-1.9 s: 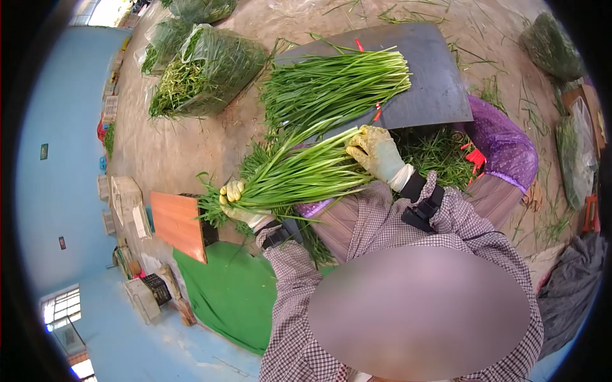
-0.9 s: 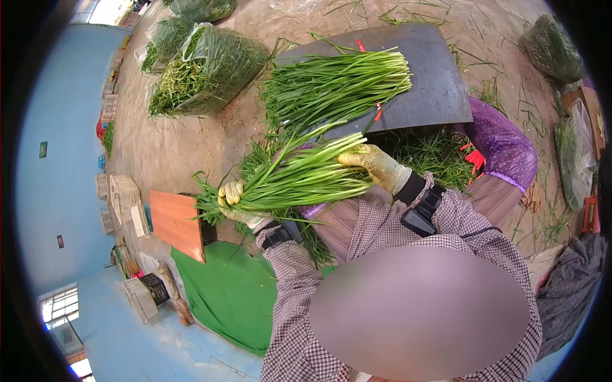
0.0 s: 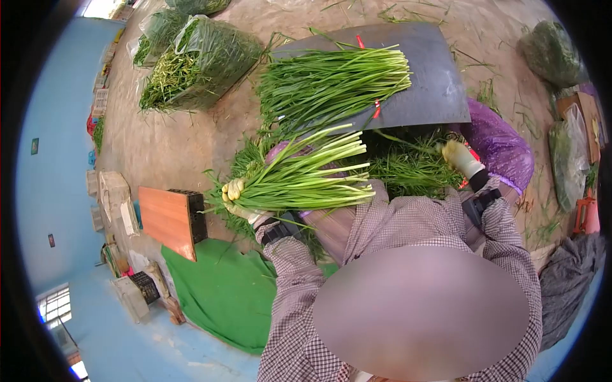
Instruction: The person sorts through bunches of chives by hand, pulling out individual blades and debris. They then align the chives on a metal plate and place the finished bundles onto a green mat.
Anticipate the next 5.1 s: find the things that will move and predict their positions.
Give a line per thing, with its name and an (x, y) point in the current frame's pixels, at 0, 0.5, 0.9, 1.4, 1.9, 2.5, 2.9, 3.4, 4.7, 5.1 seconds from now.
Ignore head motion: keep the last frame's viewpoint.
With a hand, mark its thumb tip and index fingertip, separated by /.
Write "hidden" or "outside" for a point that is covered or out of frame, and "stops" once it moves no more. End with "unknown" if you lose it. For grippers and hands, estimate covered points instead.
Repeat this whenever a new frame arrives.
bunch of green chives: (296, 181) (294, 179) (298, 175) (292, 169) (291, 166) (289, 165) (293, 165) (290, 161) (291, 177) (279, 179)
left hand: (224, 193)/(226, 192) (220, 196)/(222, 194) (222, 196)/(223, 194) (222, 200)/(223, 197) (220, 200)/(221, 195) (218, 200)/(219, 195) (223, 201)/(224, 196) (223, 199)/(224, 193) (217, 191)/(218, 190) (203, 197)/(206, 193)
right hand: (438, 146)/(433, 143) (351, 170)/(350, 165) (386, 160)/(376, 163) (388, 148)/(382, 153) (379, 158)/(374, 159) (362, 154)/(364, 151) (425, 166)/(431, 158) (405, 150)/(397, 159) (388, 136)/(384, 140) (324, 150)/(332, 148)

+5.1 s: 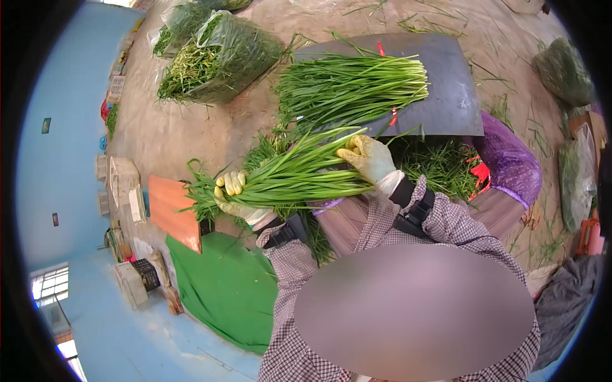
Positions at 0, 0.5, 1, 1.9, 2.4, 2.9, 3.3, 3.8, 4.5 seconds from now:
bunch of green chives: (295, 178) (298, 177) (302, 173) (306, 179) (303, 182) (308, 183) (297, 183) (291, 182) (311, 185)
left hand: (218, 189)/(221, 185) (223, 190)/(225, 188) (226, 179)/(230, 181) (229, 178)/(232, 180) (220, 174)/(225, 179) (223, 179)/(225, 177) (220, 176)/(222, 169) (220, 175)/(220, 163) (229, 179)/(229, 171)
right hand: (341, 152)/(349, 152) (387, 161)/(387, 170) (353, 157)/(345, 149) (406, 169)/(401, 155) (344, 140)/(337, 126) (367, 135)/(359, 121) (303, 151)/(302, 146) (291, 158)/(292, 151) (356, 154)/(341, 139)

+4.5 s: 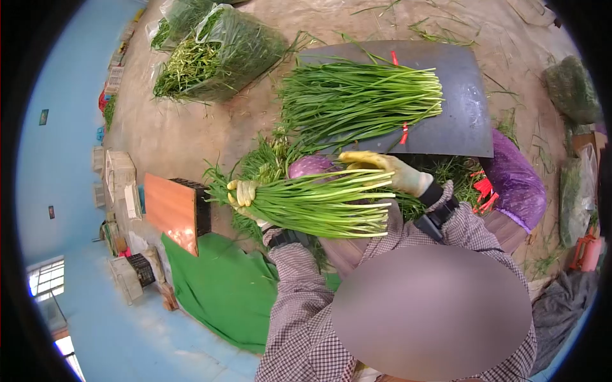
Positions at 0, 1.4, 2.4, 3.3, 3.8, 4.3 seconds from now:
bunch of green chives: (316, 202) (309, 207) (311, 192) (306, 188) stops
left hand: (229, 194)/(229, 186) (220, 201)/(221, 193) (227, 202)/(228, 193) (226, 207)/(229, 200) stops
right hand: (367, 179)/(351, 161) (369, 172)/(376, 170) (383, 206)/(374, 205) (366, 197)/(362, 192) (392, 204)/(383, 194) (357, 206)/(350, 196)

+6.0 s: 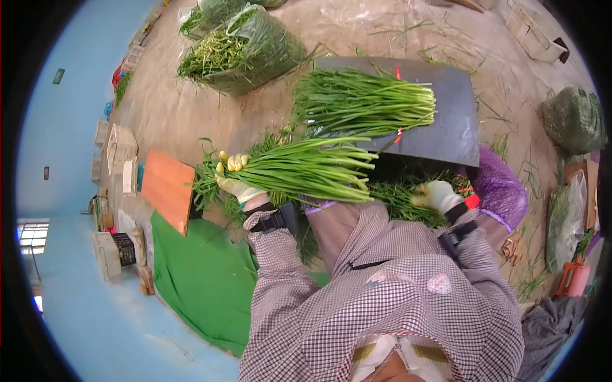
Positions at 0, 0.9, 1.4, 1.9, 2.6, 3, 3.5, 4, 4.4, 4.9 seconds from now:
bunch of green chives: (298, 169) (357, 153) (386, 157) (531, 175) (461, 121) (387, 108) (385, 121) (391, 123) stops
single chive blade: hidden hidden hidden hidden hidden hidden hidden (446, 108) (478, 126) (454, 153)
left hand: (219, 163)/(223, 155) (289, 106)/(301, 97) (310, 111)/(324, 102) (382, 139)/(382, 135) (472, 195)/(485, 181) (418, 154)/(427, 135) (418, 161)/(423, 158) (398, 147)/(417, 146) (400, 141)/(415, 135) (397, 139)/(420, 135)
right hand: (413, 184)/(412, 178) (419, 198)/(389, 195) (460, 214)/(450, 196) (568, 210)/(571, 207) (502, 203)/(500, 175) (424, 190)/(418, 188) (399, 123)/(405, 118) (445, 126)/(441, 126) (463, 161)/(463, 151) (441, 161)/(441, 163)

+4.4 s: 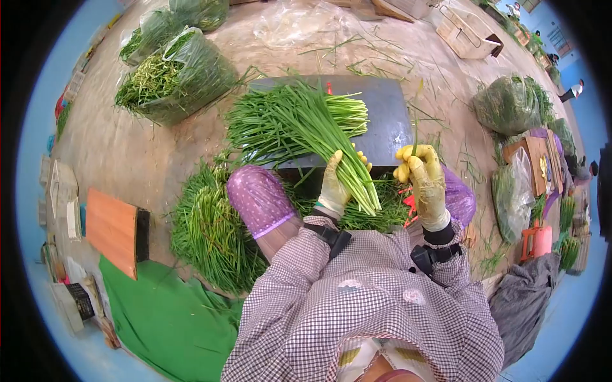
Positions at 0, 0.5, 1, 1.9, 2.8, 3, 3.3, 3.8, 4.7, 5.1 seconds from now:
bunch of green chives: (325, 141) (329, 141) (326, 140) (239, 113) (299, 116) hidden hidden hidden hidden hidden
single chive blade: (416, 126) (394, 155) (375, 160) hidden hidden hidden hidden hidden hidden hidden
left hand: (339, 153)/(353, 146) (336, 151)/(358, 145) (344, 153)/(352, 148) (307, 117)/(290, 90) (237, 101)/(222, 103) (325, 103)/(318, 80) (336, 117)/(332, 94) (338, 130)/(323, 99) (196, 250)/(196, 249) (216, 245)/(222, 240)
right hand: (405, 161)/(404, 151) (382, 165)/(382, 167) (391, 166)/(388, 167) (384, 216)/(391, 203) (358, 104)/(343, 88) (357, 103)/(341, 87) (370, 97)/(367, 82) (328, 103)/(335, 103) (214, 135)/(204, 123) (199, 211)/(176, 202)

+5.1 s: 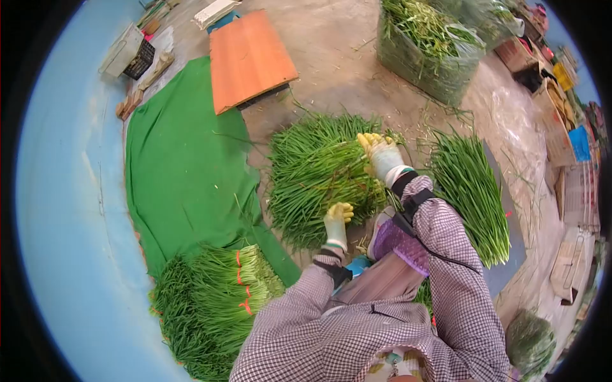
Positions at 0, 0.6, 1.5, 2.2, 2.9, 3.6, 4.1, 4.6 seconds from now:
handful of untrimmed chives: (330, 160) (330, 160) (313, 140) (316, 157) (316, 144) hidden hidden hidden
bunch of untrimmed chives: (323, 189) (323, 189) (323, 189) (323, 189) (305, 176) (313, 175) (286, 150) (328, 131)
left hand: (339, 201)/(346, 202) (348, 192)/(346, 181) (345, 190)/(344, 183) (348, 186)/(337, 176) (316, 173)/(325, 168) (315, 173)/(322, 169) (311, 168)/(317, 159) (312, 181)/(342, 171)
right hand: (368, 168)/(362, 136) (357, 176)/(334, 143) (351, 141)/(345, 126) (360, 164)/(341, 138) (330, 179)/(324, 160) (325, 143)/(330, 140) (324, 176)/(321, 144) (348, 163)/(344, 162)

